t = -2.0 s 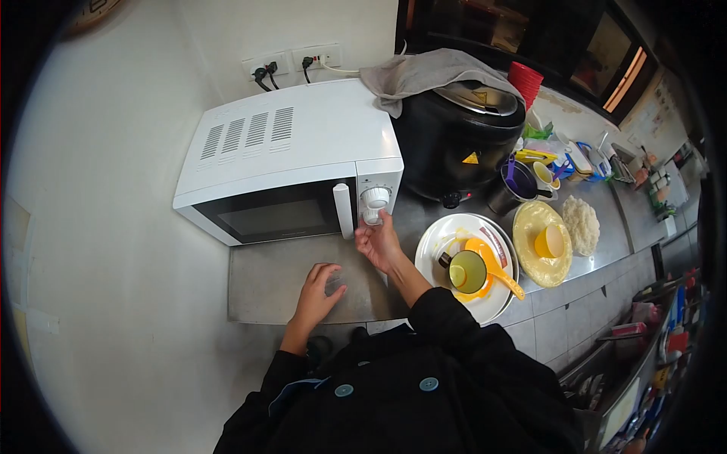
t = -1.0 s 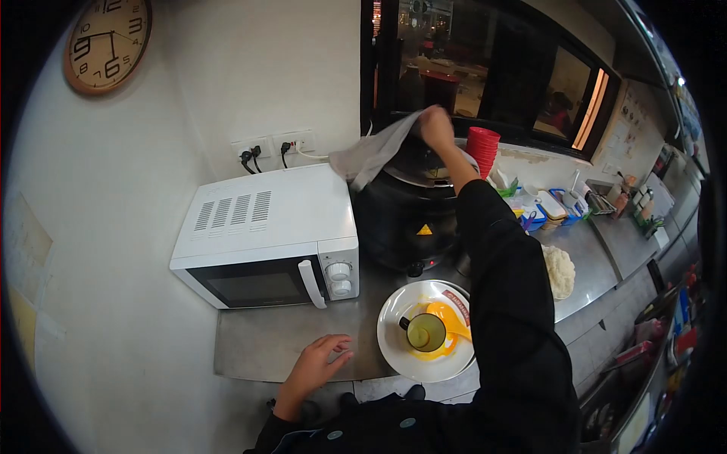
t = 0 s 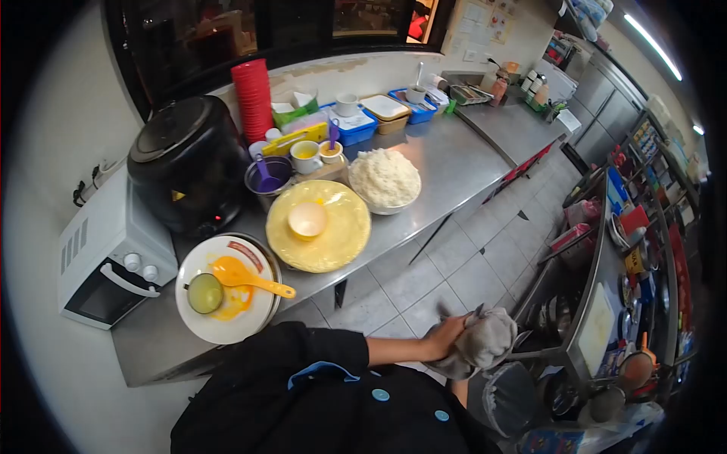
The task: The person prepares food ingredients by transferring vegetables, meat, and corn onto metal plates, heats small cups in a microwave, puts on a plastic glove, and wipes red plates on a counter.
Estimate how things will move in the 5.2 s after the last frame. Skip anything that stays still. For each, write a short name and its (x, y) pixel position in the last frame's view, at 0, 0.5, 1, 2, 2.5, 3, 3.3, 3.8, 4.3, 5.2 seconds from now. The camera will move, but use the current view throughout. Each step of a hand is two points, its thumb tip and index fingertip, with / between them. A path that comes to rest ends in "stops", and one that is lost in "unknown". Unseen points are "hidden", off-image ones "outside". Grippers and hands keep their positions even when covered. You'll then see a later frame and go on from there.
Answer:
grey cloth: (482, 340) (508, 224) (438, 165) (445, 166) stops
clear plastic glove: hidden hidden hidden hidden (325, 38) (424, 99) (475, 107) (550, 172) (547, 197) (551, 185)
left hand: (470, 342)/(480, 318) (394, 139)/(399, 130) (289, 137)/(288, 137) (298, 139)/(296, 135) (328, 61)/(326, 51) (414, 87)/(402, 91) (489, 129)/(484, 116) (534, 166)/(540, 161) (533, 203)/(540, 197) (550, 208)/(561, 202)
right hand: (494, 318)/(497, 305) (514, 207)/(516, 196) (446, 155)/(445, 147) (312, 127)/(308, 124) (340, 77)/(331, 83) (447, 100)/(437, 98) (499, 127)/(498, 124) (563, 172)/(566, 173) (559, 210)/(560, 204) (557, 187)/(551, 180)

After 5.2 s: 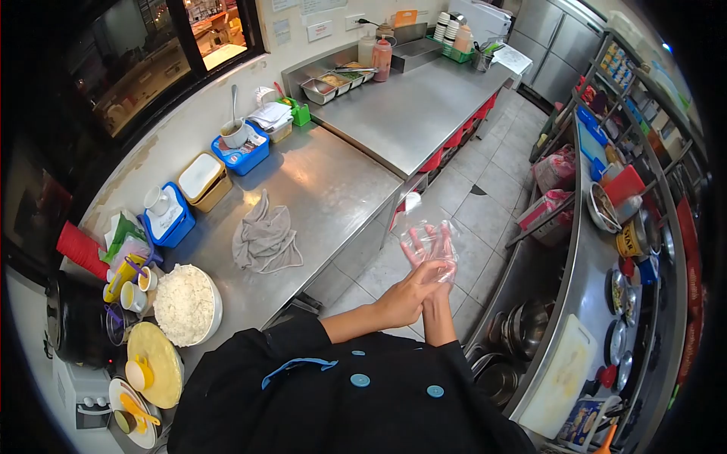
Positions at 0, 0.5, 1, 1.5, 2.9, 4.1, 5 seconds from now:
grey cloth: (265, 237) (265, 237) (265, 237) (265, 237) (512, 232) (505, 202) (449, 172)
clear plastic glove: (429, 244) (440, 266) (433, 275) (450, 279) (536, 224) (528, 180) (503, 140)
red plate: hidden hidden hidden hidden hidden (450, 144) (507, 123)
left hand: (420, 300)/(447, 283) (424, 302)/(450, 278) (436, 326)/(473, 311) (460, 349)/(485, 333) (444, 155)/(443, 155) (443, 151)/(434, 151) (504, 137)/(490, 129)
right hand: (445, 242)/(437, 225) (447, 254)/(439, 249) (470, 259)/(444, 232) (485, 261)/(451, 228) (527, 192)/(512, 197) (513, 170)/(515, 174) (495, 143)/(488, 132)

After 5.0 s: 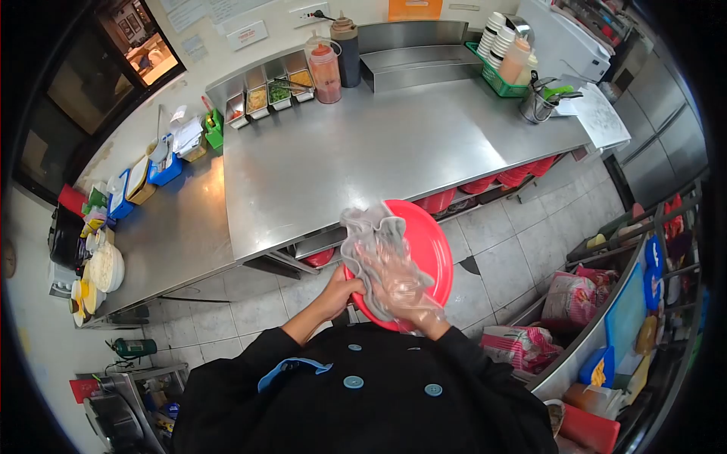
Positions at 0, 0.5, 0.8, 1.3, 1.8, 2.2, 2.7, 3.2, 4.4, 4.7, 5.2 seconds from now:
grey cloth: (377, 252) (413, 237) (395, 233) (357, 160) (427, 166) (443, 161) (401, 172) (422, 160) (379, 226) (385, 237) (443, 332)
clear plastic glove: (400, 280) (434, 246) (405, 239) (357, 164) (428, 164) (447, 164) (414, 171) (415, 163) (385, 224) (398, 243) (461, 337)
red plate: (402, 264) (351, 218) (353, 176) (354, 159) (370, 160) (316, 143) (292, 130) (292, 130) (301, 128) stops
red plate: hidden hidden hidden hidden hidden (376, 163) (371, 162) (373, 163) (323, 182) stops
left hand: (365, 289)/(368, 257) (310, 199)/(314, 195) (329, 195)/(304, 172) (324, 179)/(310, 155) (338, 164)/(327, 164) (280, 143)/(274, 142) (336, 176)/(327, 168) (341, 178)/(333, 172) (281, 148)/(274, 149) (278, 148)/(267, 150) (360, 245)/(362, 243)
right hand: (376, 278)/(379, 254) (412, 220)/(409, 213) (389, 206)/(404, 208) (340, 158)/(332, 139) (415, 144)/(420, 133) (434, 139)/(434, 130) (382, 161)/(382, 150) (400, 147)/(400, 126) (362, 199)/(380, 193) (378, 213)/(399, 210) (449, 303)/(440, 309)

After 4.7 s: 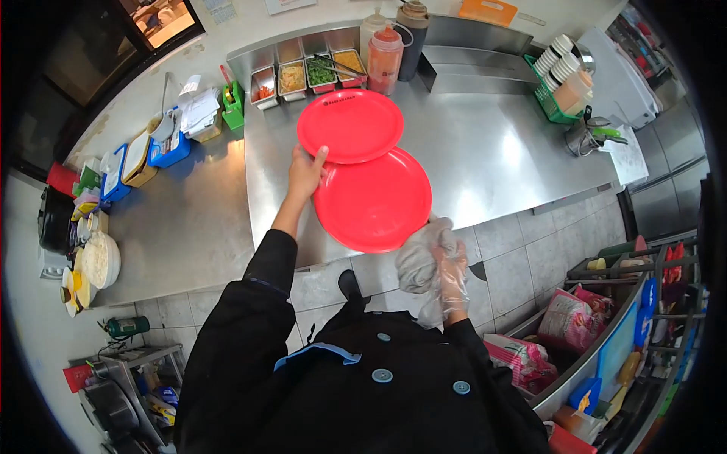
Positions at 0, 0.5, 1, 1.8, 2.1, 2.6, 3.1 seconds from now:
grey cloth: (424, 257) (471, 358) (469, 366) (466, 326) (531, 314) (542, 307) (577, 314)
clear plastic glove: (450, 278) (487, 367) (479, 379) (474, 355) (525, 328) (543, 321) (542, 358)
red plate: hidden hidden hidden (467, 296) (505, 303) (537, 304) (531, 298)
left hand: (327, 152)/(308, 148) (402, 267)/(402, 263) (390, 225)/(388, 221) (419, 282)/(414, 268) (488, 282)/(483, 258) (526, 297)/(520, 263) (500, 276)/(490, 238)
right hand: (435, 246)/(452, 240) (483, 336)/(471, 338) (474, 351)/(476, 346) (461, 324)/(470, 299) (515, 298)/(515, 277) (566, 286)/(550, 270) (565, 315)/(557, 306)

